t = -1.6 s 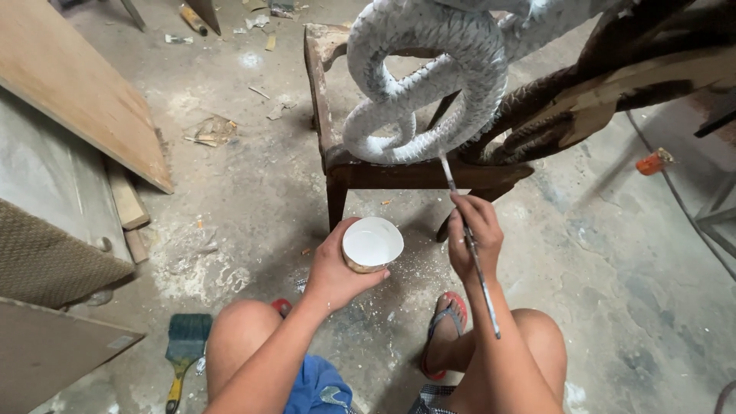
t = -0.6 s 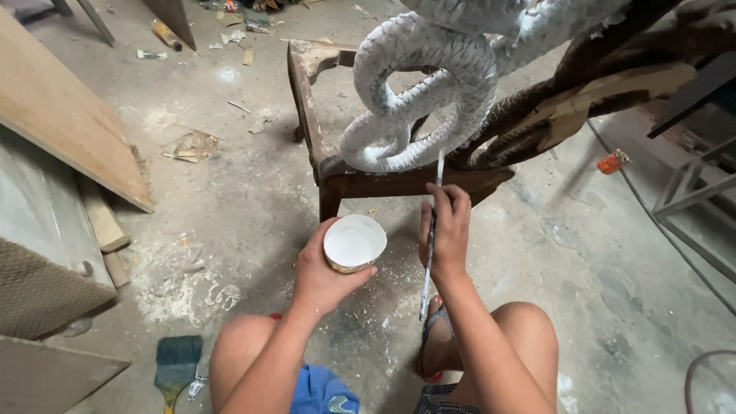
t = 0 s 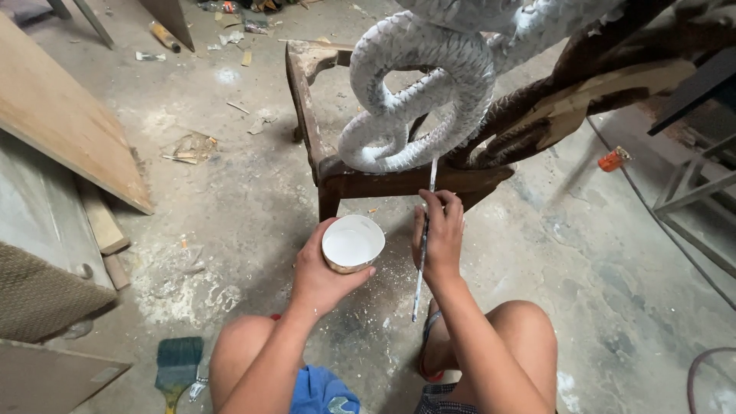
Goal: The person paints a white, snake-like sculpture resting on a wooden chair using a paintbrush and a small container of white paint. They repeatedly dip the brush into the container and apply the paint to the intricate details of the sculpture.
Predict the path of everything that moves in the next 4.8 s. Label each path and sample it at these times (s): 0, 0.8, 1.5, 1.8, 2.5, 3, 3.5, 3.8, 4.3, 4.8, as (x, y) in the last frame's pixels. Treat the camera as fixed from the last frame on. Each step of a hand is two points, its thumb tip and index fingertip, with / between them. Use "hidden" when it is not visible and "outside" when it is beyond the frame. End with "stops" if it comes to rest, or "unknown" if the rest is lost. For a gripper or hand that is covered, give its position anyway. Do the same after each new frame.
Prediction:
long thin paintbrush: (424, 238) (453, 233) (443, 241) (442, 233) (440, 238) (445, 242) (451, 243) (472, 234) (486, 233) (501, 254)
right hand: (419, 206)/(421, 193) (444, 206)/(448, 184) (434, 207)/(436, 190) (435, 199)/(436, 184) (429, 207)/(433, 190) (435, 205)/(434, 191) (439, 212)/(438, 199) (466, 211)/(465, 190) (475, 197)/(471, 178) (461, 216)/(469, 202)

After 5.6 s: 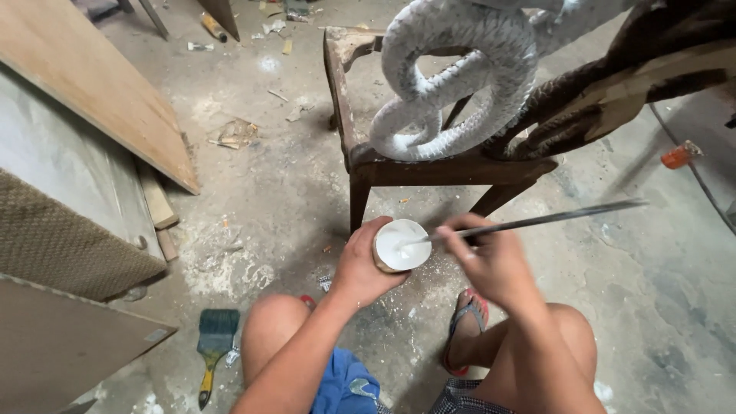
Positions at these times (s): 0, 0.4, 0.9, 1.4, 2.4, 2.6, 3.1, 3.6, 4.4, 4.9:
small cup of white paint: (401, 246) (396, 243) (395, 240) (395, 240) (388, 233) (387, 231) (371, 219) (386, 225) (368, 215) (403, 240)
long thin paintbrush: (523, 223) (559, 227) (521, 226) (474, 211) (452, 221) (458, 217) (471, 241) (449, 279) (470, 271) (448, 263)
left hand: (407, 274)/(391, 222) (402, 272)/(383, 220) (404, 269)/(385, 217) (404, 270)/(384, 216) (398, 262)/(376, 210) (398, 261)/(375, 209) (389, 248)/(361, 202) (403, 253)/(376, 204) (388, 240)/(357, 199) (420, 273)/(392, 221)
right hand: (440, 230)/(436, 231) (495, 223)/(492, 231) (503, 197)/(504, 171) (460, 189)/(467, 160) (431, 191)/(459, 159) (439, 188)/(461, 156) (448, 228)/(465, 197) (425, 257)/(417, 254) (453, 244)/(436, 248) (432, 233)/(403, 233)

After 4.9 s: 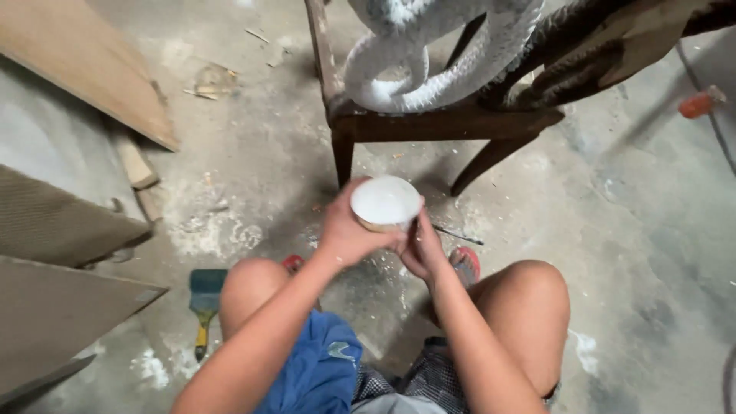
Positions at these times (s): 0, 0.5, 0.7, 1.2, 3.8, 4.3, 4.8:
small cup of white paint: (385, 204) (445, 216) (466, 212) (470, 212) (496, 207) (496, 202) (487, 213)
long thin paintbrush: (435, 227) (459, 228) (475, 226) (478, 228) (492, 219) (503, 219) (499, 227)
blue cloth rag: (319, 365) (319, 365) (315, 368) (170, 402) hidden hidden hidden
left hand: (401, 241)/(373, 183) (328, 316)/(309, 279) (297, 335)/(289, 329) outside/(3, 363) unknown
right hand: (418, 195)/(388, 194) (461, 207)/(430, 197) (481, 204)/(446, 194) (488, 201)/(449, 194) (511, 198)/(468, 195) (511, 196)/(469, 191) (501, 196)/(465, 193)

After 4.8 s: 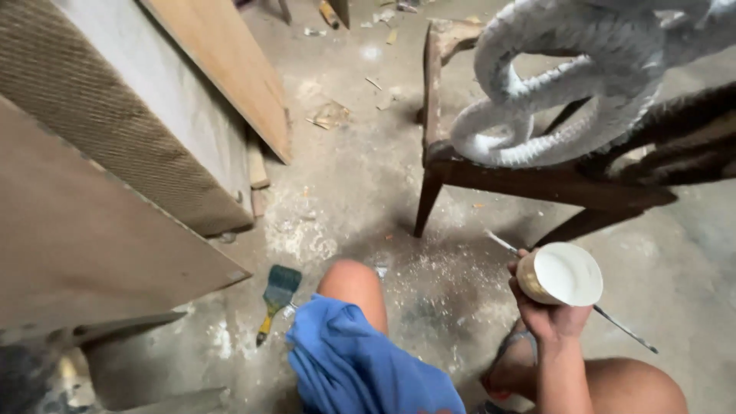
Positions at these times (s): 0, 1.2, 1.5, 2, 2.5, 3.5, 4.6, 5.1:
small cup of white paint: (561, 275) (571, 278) (540, 275) (531, 279) (529, 274) (452, 225) (469, 237) (471, 239)
long thin paintbrush: (572, 292) (574, 295) (557, 291) (551, 289) (552, 284) (663, 302) (688, 293) (624, 253)
blue cloth rag: hidden (336, 372) (354, 329) (334, 283) stops
right hand: (580, 261)/(540, 250) (590, 274)/(542, 254) (559, 267)/(526, 251) (553, 269)/(520, 252) (559, 261)/(516, 248) (606, 247)/(583, 240) (615, 258)/(599, 270) (601, 223)/(616, 188)

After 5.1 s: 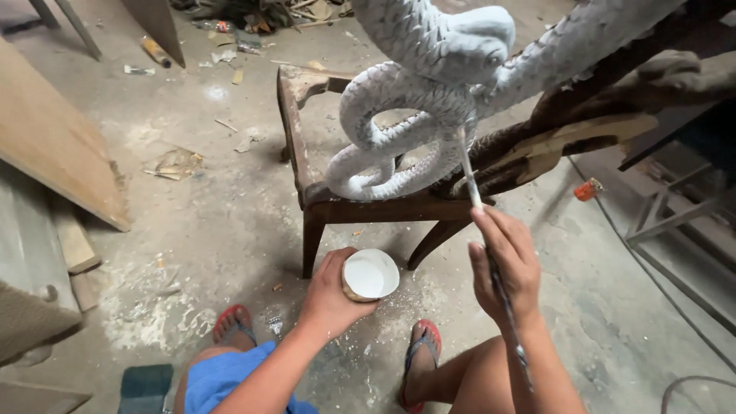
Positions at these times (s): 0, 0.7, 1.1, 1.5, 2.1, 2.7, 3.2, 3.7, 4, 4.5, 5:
long thin paintbrush: (495, 265) (463, 265) (476, 266) (480, 283) (490, 272) (463, 271) (474, 275) (466, 270) (461, 270) (447, 284) (443, 266)
left hand: (377, 303)/(356, 252) (375, 306)/(354, 255) (375, 308)/(354, 255) (374, 310)/(355, 259) (374, 312)/(353, 260) (375, 312)/(353, 260) (373, 313)/(356, 263) stops
right hand: (473, 244)/(476, 214) (450, 243)/(451, 215) (465, 240)/(471, 209) (458, 237)/(459, 205) (472, 238)/(473, 208) (448, 244)/(453, 214) (461, 245)/(468, 215) (455, 239)/(456, 210) (450, 245)/(452, 216) (432, 238)/(435, 211) (432, 230)/(433, 203)

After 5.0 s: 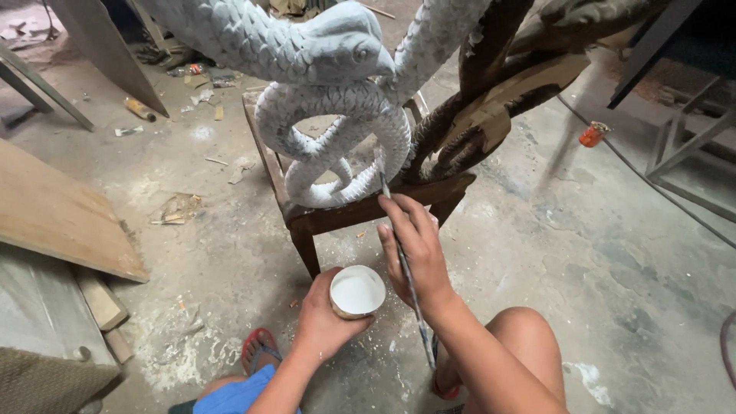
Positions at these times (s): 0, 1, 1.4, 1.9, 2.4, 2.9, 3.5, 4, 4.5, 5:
long thin paintbrush: (404, 260) (479, 253) (500, 237) (539, 179) (532, 177) (532, 154) (544, 134) (538, 140) (581, 146) (546, 176)
right hand: (383, 227)/(381, 199) (408, 263)/(409, 275) (462, 230)/(454, 234) (490, 149)/(474, 142) (483, 141)/(468, 133) (475, 116)/(457, 109) (471, 89)/(446, 97) (470, 97)/(442, 103) (483, 98)/(461, 110) (474, 128)/(458, 126)

